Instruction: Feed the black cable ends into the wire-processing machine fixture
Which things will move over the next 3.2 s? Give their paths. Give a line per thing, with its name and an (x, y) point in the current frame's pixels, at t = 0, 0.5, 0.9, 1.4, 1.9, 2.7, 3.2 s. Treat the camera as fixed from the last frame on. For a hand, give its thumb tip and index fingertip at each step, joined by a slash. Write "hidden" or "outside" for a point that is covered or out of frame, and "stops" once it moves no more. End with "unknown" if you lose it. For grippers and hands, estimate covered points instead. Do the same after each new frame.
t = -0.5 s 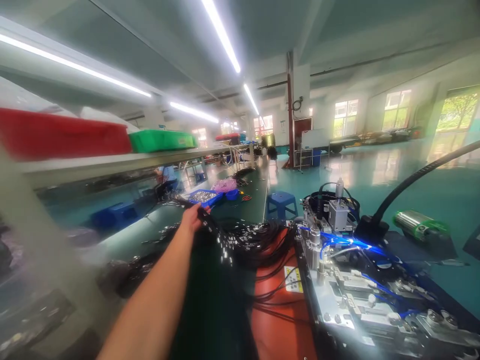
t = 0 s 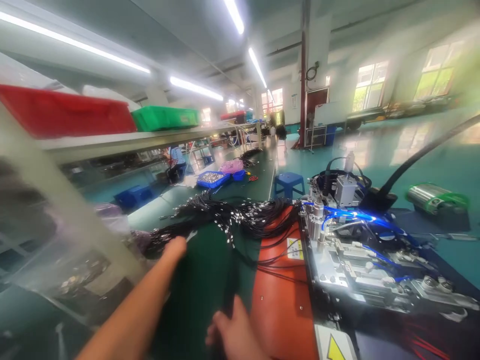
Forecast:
long bundle of black cables: (231, 295) (227, 329) (227, 324) (226, 312) (235, 311) (227, 307) hidden
single black cable: hidden hidden hidden hidden hidden (271, 271) (288, 284)
left hand: (193, 235)/(190, 233) (202, 238)/(200, 235) (207, 238)/(205, 235) (247, 279)/(237, 277) (252, 277)/(243, 275) (241, 270)/(235, 269) unknown
right hand: (214, 310)/(221, 303) (222, 321)/(226, 312) (226, 310)/(225, 312) (228, 308)/(230, 318) (246, 304)/(248, 315) (292, 294)/(287, 285) (322, 334)/(313, 313)

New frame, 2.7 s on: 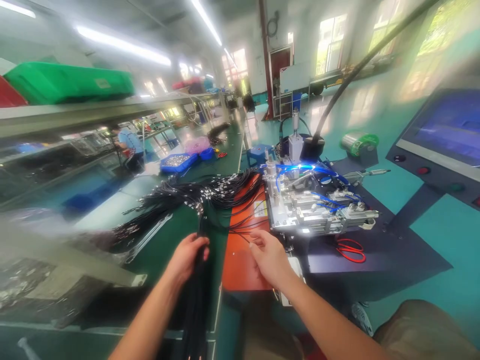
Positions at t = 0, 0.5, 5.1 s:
long bundle of black cables: (199, 270) hidden (209, 254)
fanned bundle of black cables with metal tips: (157, 208) (157, 208) (143, 200)
single black cable: (234, 231) (249, 237) hidden
right hand: (252, 243)/(249, 238) (274, 263)/(269, 252) (197, 316)/(210, 266)

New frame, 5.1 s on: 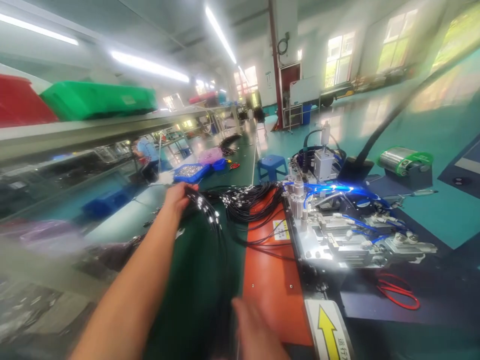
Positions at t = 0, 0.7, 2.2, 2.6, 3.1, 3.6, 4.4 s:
long bundle of black cables: (227, 285) (228, 305) (200, 294) (194, 298) (201, 306) (203, 305) (210, 302)
fanned bundle of black cables with metal tips: (159, 215) (141, 170) (181, 214) stops
left hand: (187, 176)/(189, 179) (197, 145)/(197, 150) (227, 279)/(213, 277) (221, 273)/(209, 269) (217, 281)/(213, 285) (216, 260)/(213, 263) (240, 268)/(232, 268)
right hand: outside/(229, 302) outside/(205, 354) (210, 294)/(208, 306) (208, 309)/(201, 319) (211, 340)/(210, 359) (222, 332)/(217, 338) (216, 297)/(219, 297)

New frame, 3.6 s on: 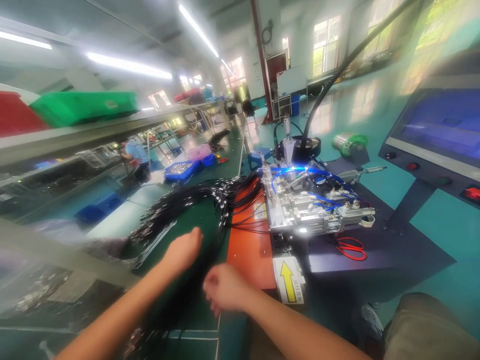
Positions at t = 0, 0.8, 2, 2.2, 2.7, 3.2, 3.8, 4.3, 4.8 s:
long bundle of black cables: (193, 275) (196, 268) (210, 261) stops
single black cable: hidden (216, 244) (248, 236) (249, 237) (248, 241) stops
left hand: (201, 238)/(199, 242) (218, 239)/(214, 242) (289, 257)/(295, 257) (285, 257)/(292, 258) (282, 259)/(289, 262) stops
right hand: (206, 287)/(202, 290) (200, 262)/(202, 262) (289, 258)/(290, 259) (291, 256)/(292, 258) (300, 266)/(299, 261) (303, 250)/(298, 259) (299, 253)/(297, 261) (309, 259)/(306, 250) (308, 270)/(297, 250)

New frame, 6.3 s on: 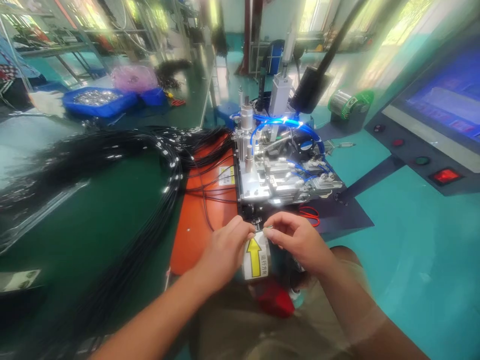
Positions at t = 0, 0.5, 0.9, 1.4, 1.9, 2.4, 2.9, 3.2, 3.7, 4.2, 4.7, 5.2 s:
single black cable: (206, 217) (206, 216) (206, 216) (199, 215) (202, 216) (202, 215) (200, 216) (200, 215) (201, 216) (201, 217) (196, 213) (197, 212)
left hand: (249, 234)/(253, 238) (247, 232)/(252, 238) (249, 234)/(253, 240) (252, 233)/(257, 234) (250, 231)/(254, 233) (251, 232)/(255, 233) (252, 235)/(258, 235) (252, 234)/(256, 235) (252, 233)/(256, 236) (250, 233)/(255, 234) (243, 227)/(252, 225) (239, 221)/(249, 222)
right hand: (265, 232)/(266, 230) (263, 227)/(265, 231) (258, 220)/(259, 224) (265, 232)/(269, 239) (265, 233)/(266, 229) (262, 227)/(265, 232) (264, 231)/(266, 232) (262, 226)/(265, 230) (270, 224)/(269, 224) (269, 222)/(270, 231) (264, 215)/(269, 227) (264, 213)/(267, 227)

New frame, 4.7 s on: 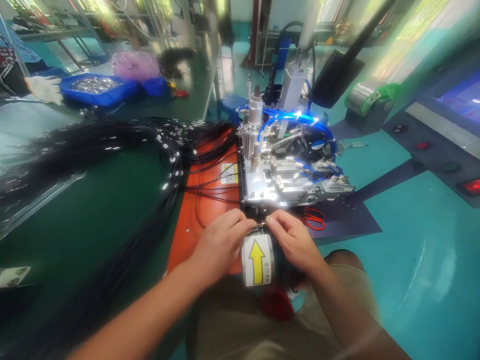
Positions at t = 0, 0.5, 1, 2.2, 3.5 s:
left hand: (246, 231)/(256, 229) (242, 224)/(252, 225) stops

